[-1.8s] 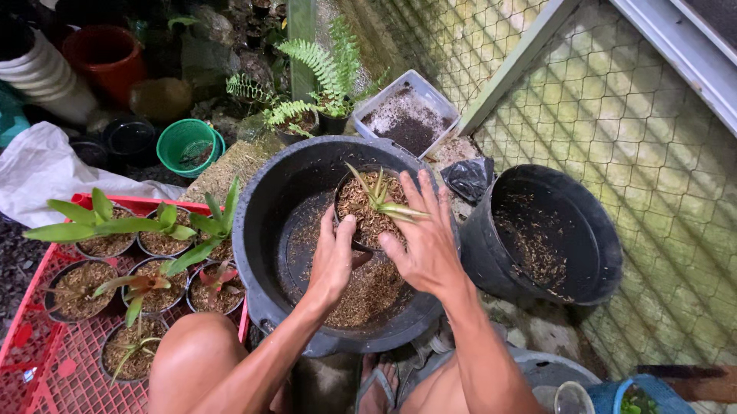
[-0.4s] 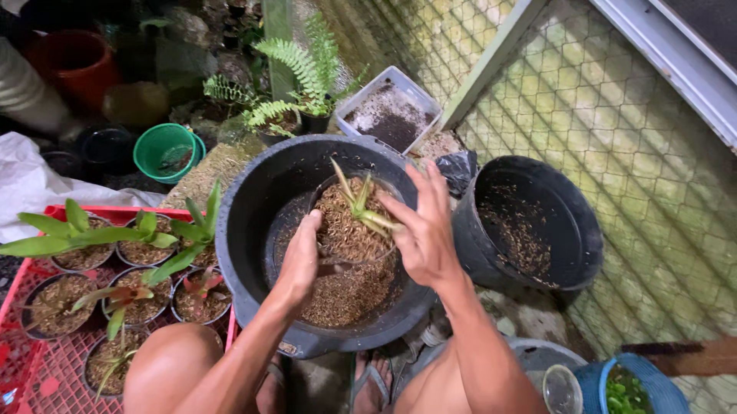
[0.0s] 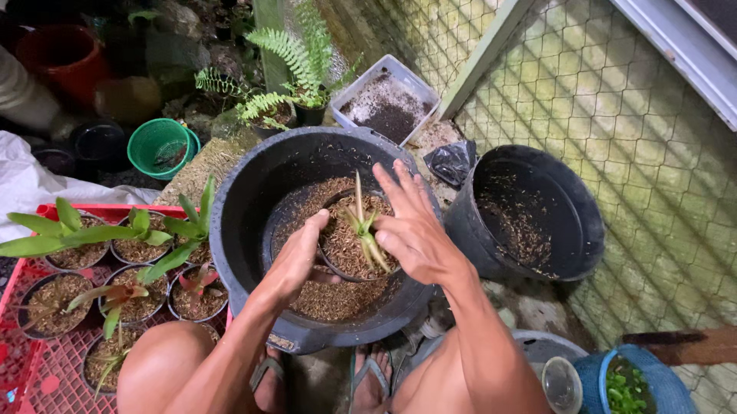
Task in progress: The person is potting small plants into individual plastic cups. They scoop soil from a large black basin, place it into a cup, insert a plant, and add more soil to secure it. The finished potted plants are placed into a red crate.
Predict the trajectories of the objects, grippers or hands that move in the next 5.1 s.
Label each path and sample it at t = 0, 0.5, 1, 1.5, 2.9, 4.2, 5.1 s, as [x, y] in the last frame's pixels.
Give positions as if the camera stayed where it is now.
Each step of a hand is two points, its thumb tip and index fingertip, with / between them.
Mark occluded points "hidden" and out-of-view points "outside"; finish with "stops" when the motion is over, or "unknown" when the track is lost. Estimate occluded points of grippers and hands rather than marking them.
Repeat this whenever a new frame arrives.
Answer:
small black pot with spiky green plant: [357, 235] [354, 230] [343, 208] [331, 200] [347, 225] [126, 238] [43, 348]
left hand: [319, 211]/[342, 228] [312, 206]/[332, 218] [306, 203]/[309, 201] [304, 207]/[299, 203] [318, 199]/[348, 213] [48, 293]/[76, 293] [28, 388]/[26, 385]
right hand: [379, 235]/[374, 234] [395, 234]/[381, 213] [364, 248]/[354, 231] [401, 214]/[401, 207] [392, 216]/[384, 195] [369, 223]/[361, 190] [367, 247]/[373, 224]

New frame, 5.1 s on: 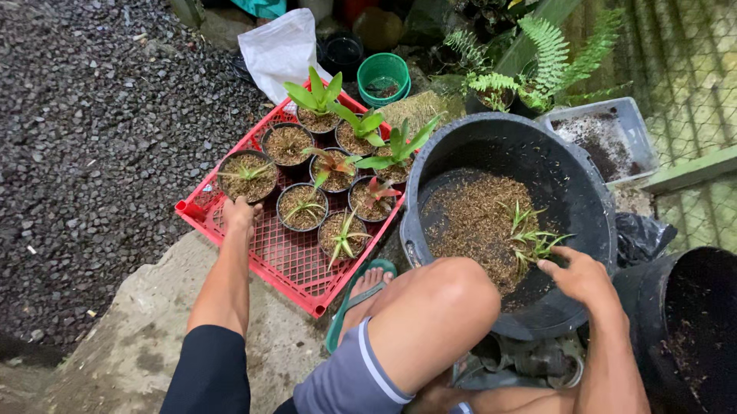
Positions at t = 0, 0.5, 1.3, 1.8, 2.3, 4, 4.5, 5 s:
bunch of small unpotted green plantlets: [530, 236] [530, 236] [531, 256] [537, 253] [550, 259] [544, 250] stops
left hand: [243, 197]/[242, 194] [247, 192]/[256, 195] [550, 224]/[567, 223] [534, 225]/[528, 223] [544, 241]/[539, 237] unknown
right hand: [541, 265]/[554, 250] [537, 265]/[552, 250] [552, 263]/[566, 245] [578, 278]/[593, 261] [599, 285]/[612, 266] [622, 304]/[611, 297] [543, 253]/[547, 248] [540, 236]/[542, 236]

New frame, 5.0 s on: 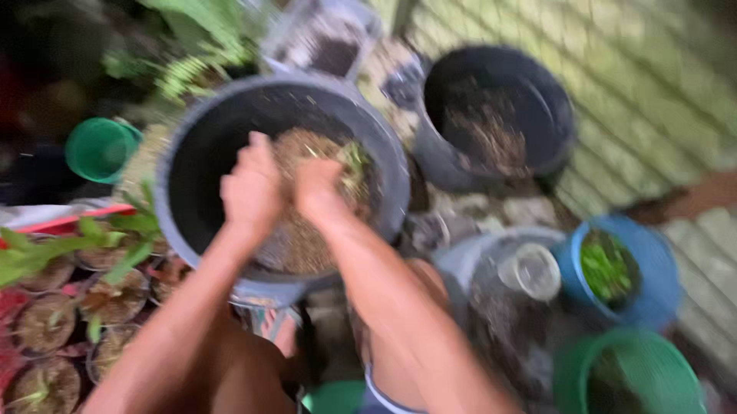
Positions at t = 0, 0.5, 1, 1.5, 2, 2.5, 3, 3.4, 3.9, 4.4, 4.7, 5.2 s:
bunch of small unpotted green plantlets: [352, 163] [352, 163] [350, 163] [348, 164] [324, 148] [317, 121] stops
left hand: [268, 176]/[251, 144] [258, 177]/[250, 175] [291, 169]/[295, 167] [268, 130]/[272, 139] [290, 167]/[295, 178] [231, 121]/[234, 123] outside outside outside outside outside outside
right hand: [300, 182]/[307, 176] [285, 165]/[289, 165] [299, 154]/[296, 143] [304, 141]/[302, 148] [303, 155]/[309, 151] [308, 42]/[314, 38] outside unknown

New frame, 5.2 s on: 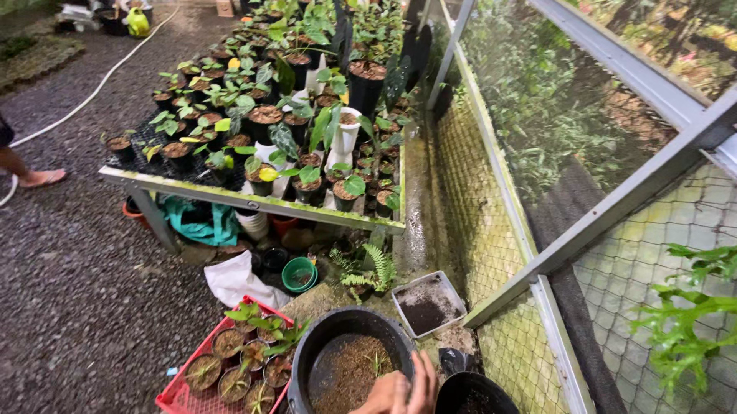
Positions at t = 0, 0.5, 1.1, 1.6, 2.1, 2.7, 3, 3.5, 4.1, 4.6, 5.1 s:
left hand: [408, 392]/[405, 381] [418, 388]/[422, 366] [385, 379]/[400, 350] [407, 374]/[401, 376] [390, 382]/[388, 380] [390, 384]/[387, 384] [388, 384]/[385, 384] [386, 383]/[385, 381] [374, 378]/[370, 380] [365, 391]/[362, 387] [371, 378]/[379, 380]
right hand: [406, 374]/[420, 351] [415, 378]/[432, 350] [370, 383]/[392, 345] [421, 369]/[442, 360] [401, 377]/[406, 378] [406, 380]/[410, 381] [406, 382]/[409, 384] [405, 383]/[407, 385] [408, 398]/[411, 398] [409, 409]/[410, 409] [398, 389]/[403, 379]

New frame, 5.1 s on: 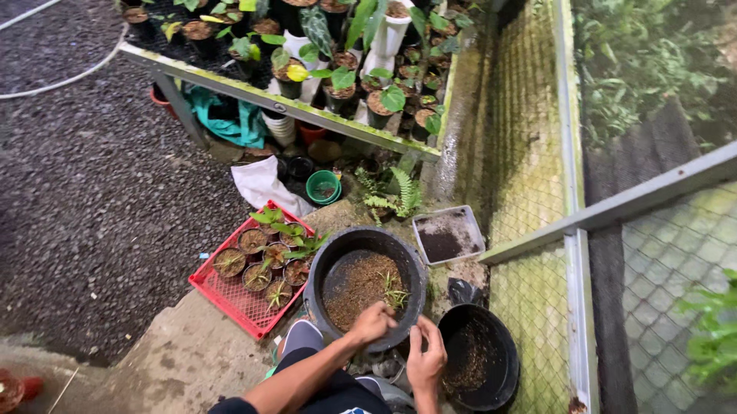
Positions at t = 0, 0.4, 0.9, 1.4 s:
left hand: [388, 309]/[394, 312] [418, 293]/[424, 301] [374, 326]/[374, 329] [374, 332]/[374, 335]
right hand: [415, 327]/[421, 319] [415, 323]/[417, 325] [407, 361]/[416, 349] [411, 348]/[415, 348]

